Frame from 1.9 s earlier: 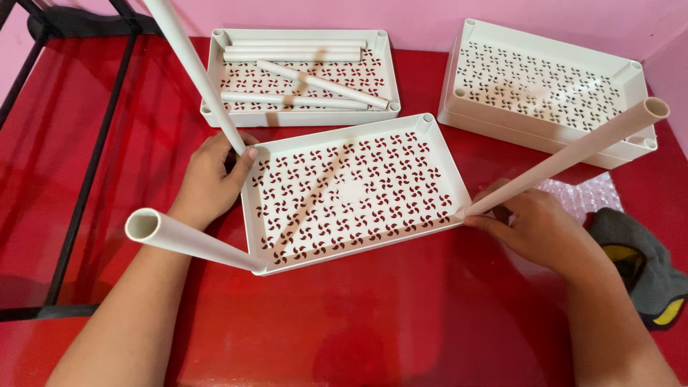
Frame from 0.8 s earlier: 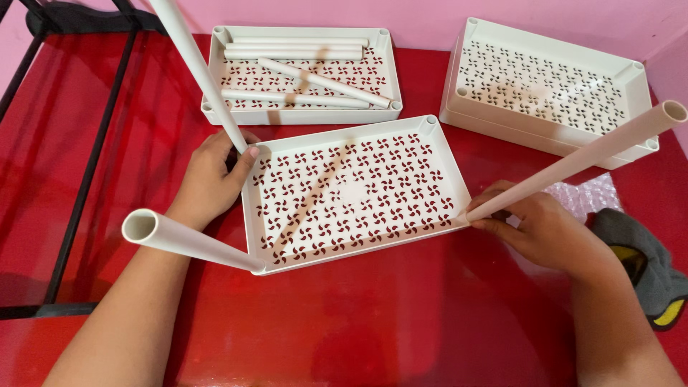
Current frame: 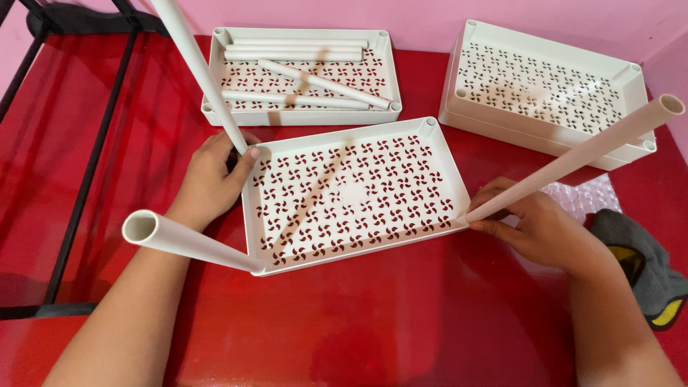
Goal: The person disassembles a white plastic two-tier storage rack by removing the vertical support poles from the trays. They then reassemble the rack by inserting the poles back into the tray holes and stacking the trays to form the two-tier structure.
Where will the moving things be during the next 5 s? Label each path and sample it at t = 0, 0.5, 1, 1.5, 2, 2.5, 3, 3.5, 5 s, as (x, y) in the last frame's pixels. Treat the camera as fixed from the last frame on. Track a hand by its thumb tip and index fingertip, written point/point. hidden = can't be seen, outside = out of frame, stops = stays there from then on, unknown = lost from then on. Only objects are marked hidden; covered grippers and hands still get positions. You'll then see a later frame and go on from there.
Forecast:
white perforated plastic tray: (353, 196) (353, 195) (356, 194) (367, 203) (361, 202) (357, 202) (390, 217) (395, 212) (396, 211)
white plastic pole: (568, 162) (567, 163) (557, 108) (338, 73) (297, 89) (285, 95) (280, 94) stops
white plastic pole: (201, 72) (201, 72) (201, 72) (201, 72) (201, 72) (201, 72) (201, 72) (259, 59) (264, 60)
left hand: (256, 151)/(253, 145) (257, 150)/(252, 145) (257, 150)/(253, 143) (269, 155)/(265, 148) (265, 156)/(264, 151) (267, 150)/(253, 131) (293, 182)/(274, 139) (297, 177)/(283, 163) (298, 177)/(286, 160)
right hand: (474, 227)/(472, 215) (477, 229)/(469, 215) (480, 214)/(475, 212) (402, 110)/(403, 108) (360, 94)/(356, 83) (347, 96)/(342, 76) (291, 163)/(291, 138) (280, 148)/(304, 136) (285, 151)/(297, 131)

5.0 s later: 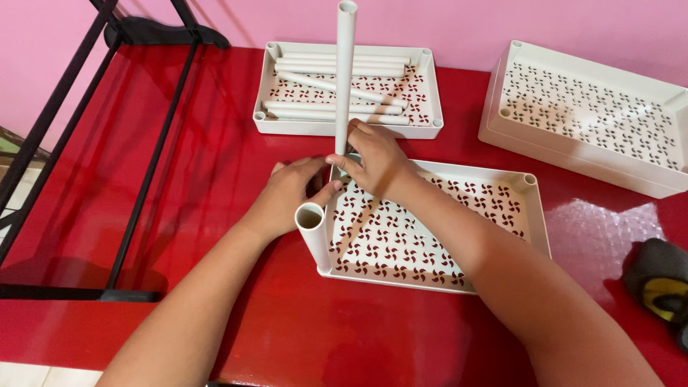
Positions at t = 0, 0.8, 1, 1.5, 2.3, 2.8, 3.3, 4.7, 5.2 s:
white perforated plastic tray: (435, 226) (428, 239) (429, 240) (429, 247) (432, 246) (432, 248) (434, 253) stops
white plastic pole: (343, 86) (342, 92) (342, 94) (338, 88) (348, 95) (349, 101) (358, 104) (360, 106) (372, 105)
left hand: (341, 187)/(329, 170) (334, 190)/(334, 170) (333, 192)/(334, 173) (337, 195)/(330, 187) (337, 197)/(333, 178) (338, 194)/(333, 187) (337, 195)/(334, 189) (370, 90)/(361, 129) (361, 151)/(368, 149)
right hand: (329, 162)/(341, 142) (330, 121)/(337, 142) (325, 123)/(341, 148) (326, 148)/(356, 150) (339, 149)/(336, 150) (338, 166)/(359, 158) (339, 172)/(353, 156) (354, 187)/(351, 167) (350, 186)/(360, 165)

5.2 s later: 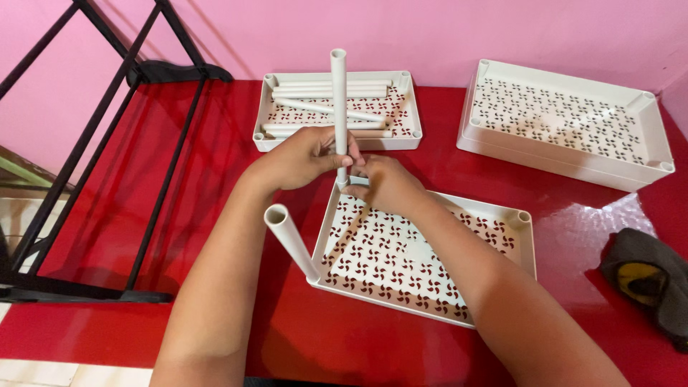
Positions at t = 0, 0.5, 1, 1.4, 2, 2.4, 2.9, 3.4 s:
left hand: (350, 161)/(356, 159) (355, 166)/(354, 159) (344, 105)/(361, 99) (350, 106)/(354, 92) (352, 111)/(360, 94) (352, 103)/(353, 88) (359, 109)/(343, 101) (353, 118)/(359, 103)

